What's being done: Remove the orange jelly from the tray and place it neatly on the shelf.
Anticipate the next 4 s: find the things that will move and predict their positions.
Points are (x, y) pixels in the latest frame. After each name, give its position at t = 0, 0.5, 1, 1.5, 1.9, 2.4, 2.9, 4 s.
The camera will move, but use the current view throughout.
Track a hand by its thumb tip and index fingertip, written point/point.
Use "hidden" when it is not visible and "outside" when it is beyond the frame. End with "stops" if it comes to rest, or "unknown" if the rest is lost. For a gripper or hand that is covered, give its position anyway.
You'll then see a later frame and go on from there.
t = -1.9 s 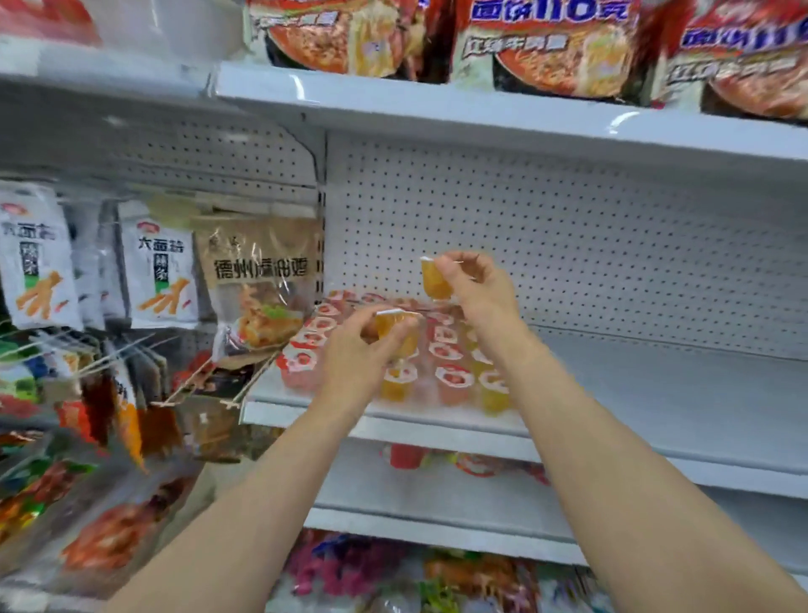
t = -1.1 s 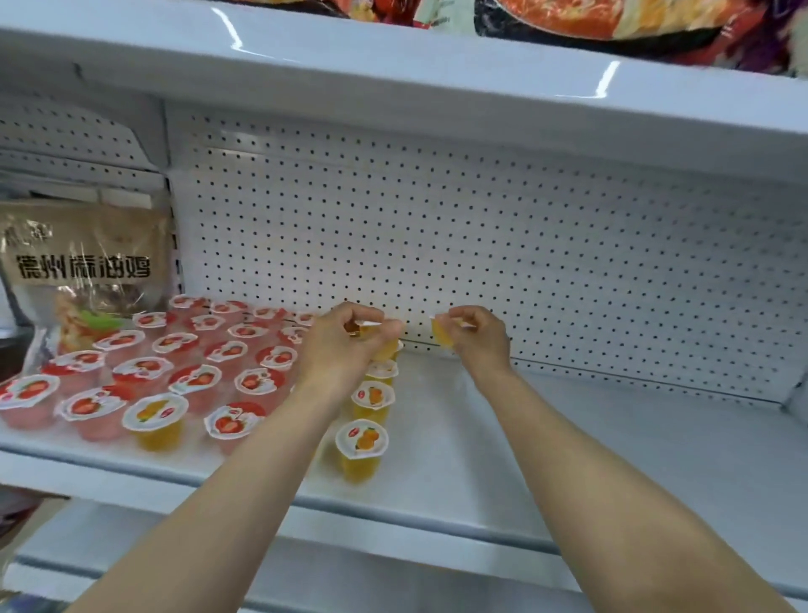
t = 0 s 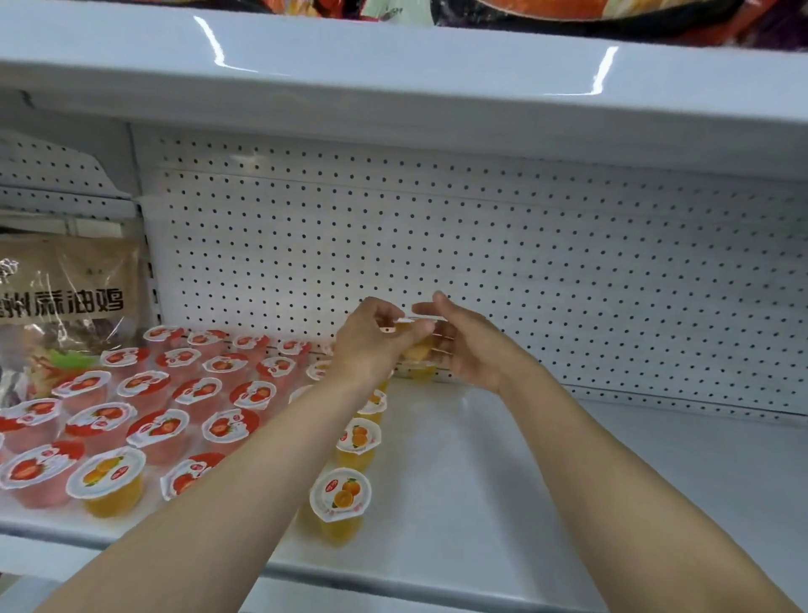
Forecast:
orange jelly cup: (415, 339) (466, 347) (470, 372) stops
left hand: (432, 321)/(404, 315) (455, 343)/(442, 328) (438, 394)/(434, 358) (441, 394)/(434, 358) (362, 334)/(354, 285) outside outside outside
right hand: (430, 299)/(412, 315) (472, 334)/(478, 334) (461, 365)/(475, 359) (459, 364)/(478, 356) (399, 305)/(407, 272) outside/(16, 286) outside outside

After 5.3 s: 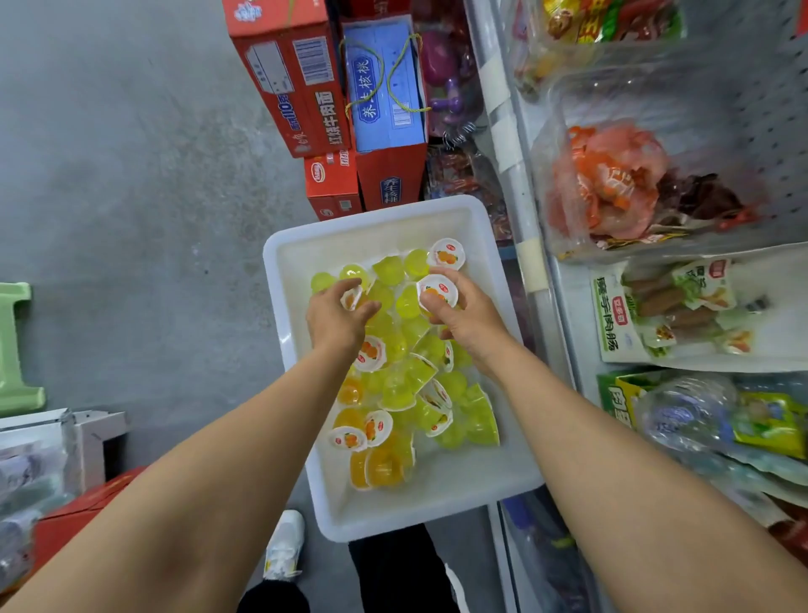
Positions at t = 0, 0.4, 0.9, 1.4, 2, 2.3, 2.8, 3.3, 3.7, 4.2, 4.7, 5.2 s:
orange jelly cup: (437, 293) (457, 358) hidden hidden hidden hidden hidden hidden hidden hidden hidden hidden
orange jelly cup: (353, 298) (370, 359) hidden hidden hidden hidden hidden hidden hidden hidden hidden hidden
left hand: (379, 300)/(359, 280) (394, 350)/(362, 340) unknown
right hand: (423, 293)/(430, 270) (448, 343)/(455, 321) unknown

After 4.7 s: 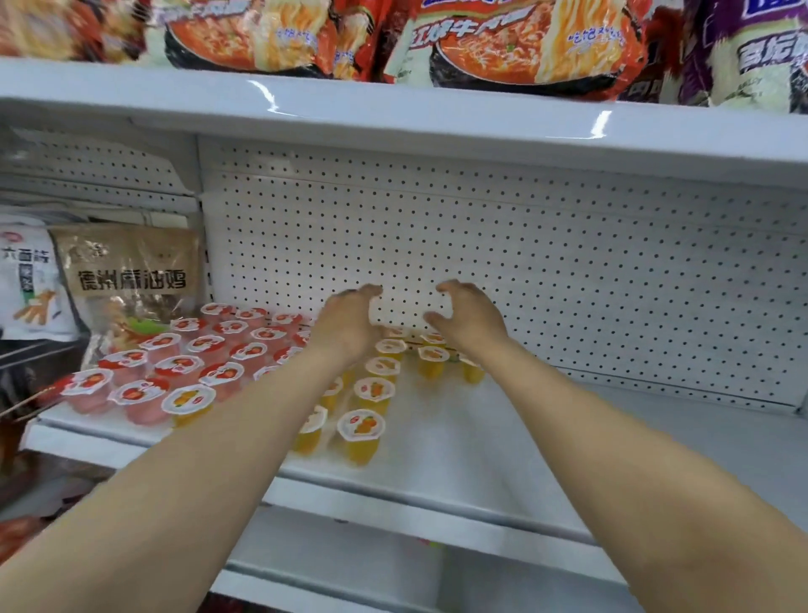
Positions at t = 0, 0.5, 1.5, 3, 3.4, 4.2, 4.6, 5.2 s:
left hand: (383, 327)/(379, 286) (83, 317)/(69, 294) outside outside outside outside outside outside
right hand: (426, 311)/(440, 287) (142, 305)/(176, 276) outside outside outside outside outside outside

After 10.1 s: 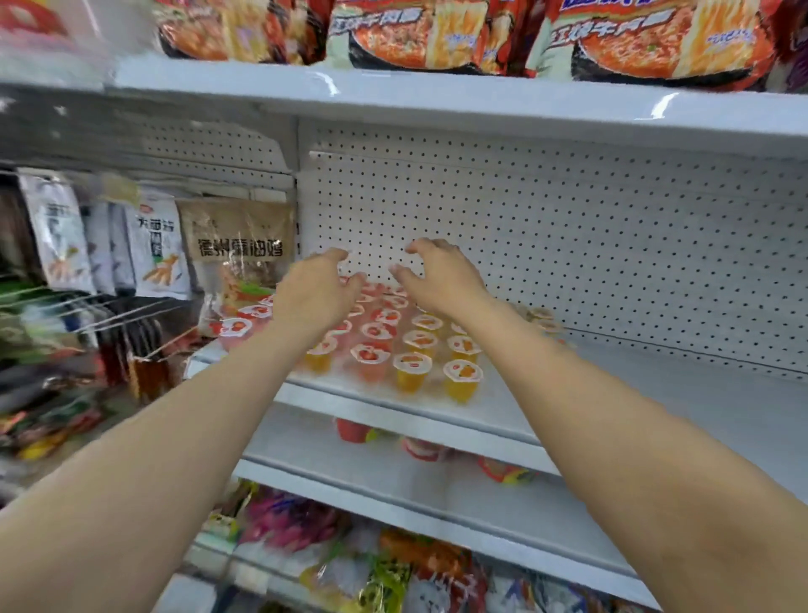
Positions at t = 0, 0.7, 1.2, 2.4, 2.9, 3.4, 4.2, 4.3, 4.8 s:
orange jelly cup: hidden hidden outside outside outside outside (172, 361) (227, 321) (524, 310)
orange jelly cup: hidden outside outside outside outside outside (159, 447) (210, 411) (433, 338)
left hand: (363, 271)/(344, 250) (32, 417)/(14, 405) outside outside outside outside (176, 439)/(172, 435) (229, 403)/(225, 399) (446, 335)/(425, 322)
right hand: (394, 264)/(408, 246) (90, 402)/(121, 381) (55, 589)/(75, 570) outside outside outside (192, 337)/(204, 336) (246, 299)/(260, 299) (515, 302)/(530, 300)

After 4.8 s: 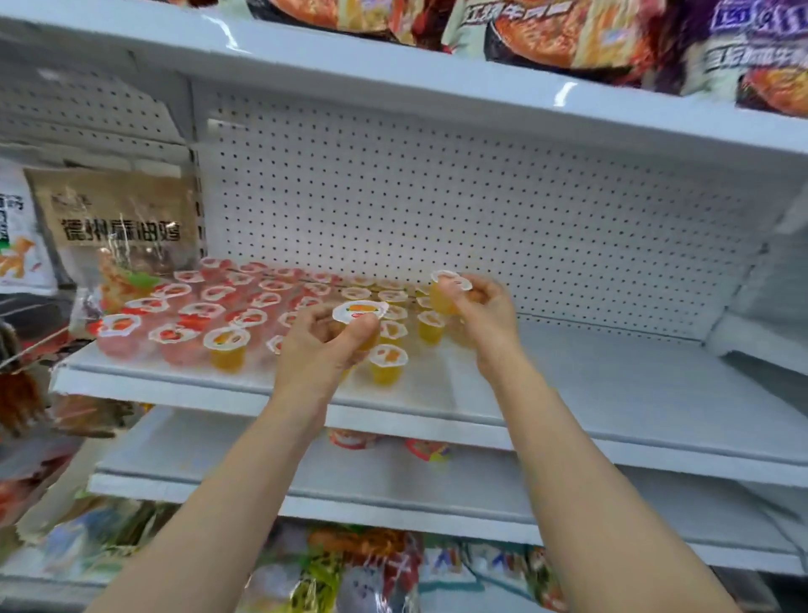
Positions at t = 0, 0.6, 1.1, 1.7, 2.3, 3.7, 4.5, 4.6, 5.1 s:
orange jelly cup: (448, 291) (438, 346) (448, 347) (448, 347) (448, 347) hidden hidden hidden hidden
orange jelly cup: (360, 322) (406, 309) (458, 316) (490, 332) (485, 349) hidden hidden hidden hidden
left hand: (373, 319)/(351, 307) (418, 310)/(392, 298) (473, 307)/(443, 302) (467, 357)/(455, 336) (464, 356)/(452, 333) outside outside outside outside
right hand: (439, 284)/(453, 281) (430, 341)/(439, 336) (478, 296)/(457, 299) (481, 327)/(493, 327) (477, 337)/(488, 340) outside outside outside outside

